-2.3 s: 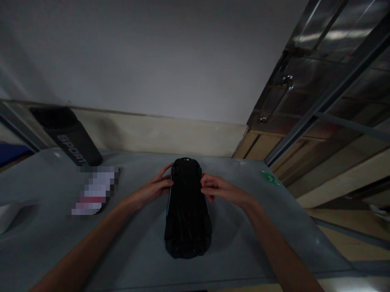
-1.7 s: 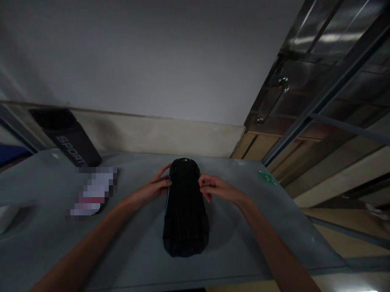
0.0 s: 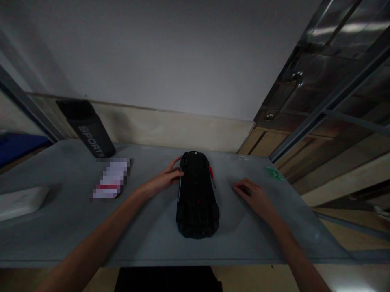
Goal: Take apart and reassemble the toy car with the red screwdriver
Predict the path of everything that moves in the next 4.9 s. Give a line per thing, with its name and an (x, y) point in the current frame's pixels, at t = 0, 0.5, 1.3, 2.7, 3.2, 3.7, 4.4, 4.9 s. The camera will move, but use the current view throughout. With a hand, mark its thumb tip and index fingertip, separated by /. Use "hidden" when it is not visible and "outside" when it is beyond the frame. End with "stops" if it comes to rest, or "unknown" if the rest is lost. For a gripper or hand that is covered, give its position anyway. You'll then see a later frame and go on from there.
red screwdriver: (212, 175) (212, 175) hidden hidden hidden (217, 163) (216, 167) (220, 170)
right hand: (234, 187)/(234, 190) (233, 188)/(232, 191) (201, 180)/(201, 184) (199, 159)/(197, 162) (209, 172)/(207, 172) (216, 166)/(216, 159) (215, 168)/(214, 162) (215, 169)/(207, 165)

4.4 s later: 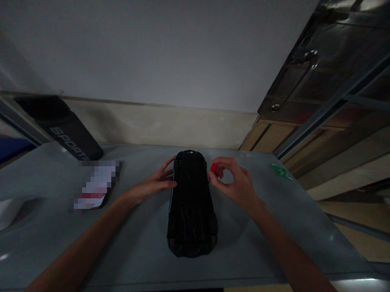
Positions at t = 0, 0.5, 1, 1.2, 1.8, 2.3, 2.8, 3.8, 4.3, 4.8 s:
red screwdriver: (213, 170) (217, 174) (218, 173) (217, 173) (219, 175) (217, 173) (220, 175) (217, 177) (221, 172) (221, 176)
right hand: (212, 171)/(210, 164) (212, 172)/(202, 168) stops

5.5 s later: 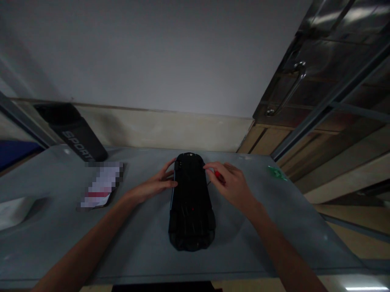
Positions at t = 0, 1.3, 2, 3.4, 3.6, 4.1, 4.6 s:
red screwdriver: (218, 176) (219, 173) (218, 172) (209, 167) (190, 180) (183, 172) hidden
right hand: (209, 171)/(202, 169) (214, 171)/(206, 168) (214, 169)/(204, 166) (208, 161)/(208, 168) (185, 180)/(184, 184) (177, 174)/(177, 178) (170, 173)/(171, 173)

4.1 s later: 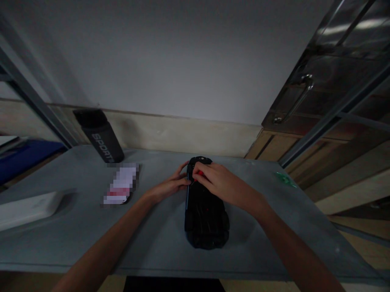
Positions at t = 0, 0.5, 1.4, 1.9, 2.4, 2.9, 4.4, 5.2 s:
right hand: (193, 176)/(193, 180) (187, 174)/(187, 174) (184, 178)/(183, 180) (187, 174)/(185, 173) (189, 176)/(186, 177) stops

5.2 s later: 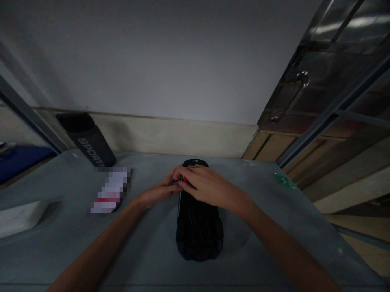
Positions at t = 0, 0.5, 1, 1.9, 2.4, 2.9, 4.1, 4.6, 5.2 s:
red screwdriver: hidden (189, 172) (225, 192) (222, 193) stops
left hand: (183, 188)/(186, 169) (184, 188)/(183, 164) (183, 186)/(185, 165) (176, 179)/(178, 178) stops
right hand: (180, 182)/(174, 182) (182, 172)/(184, 175) (217, 177)/(220, 187) (217, 175)/(216, 179) stops

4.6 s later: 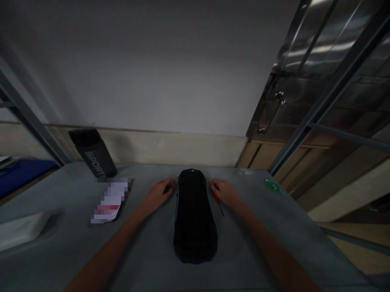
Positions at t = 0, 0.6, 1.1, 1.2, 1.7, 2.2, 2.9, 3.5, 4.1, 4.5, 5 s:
right hand: (211, 184)/(212, 189) (211, 184)/(212, 189) (211, 184)/(211, 189) (211, 184)/(211, 189) (211, 184)/(211, 189) (211, 184)/(212, 189) (211, 184)/(212, 189) (211, 183)/(210, 184) (211, 184)/(209, 183) (211, 184)/(209, 181) (212, 184)/(208, 180)

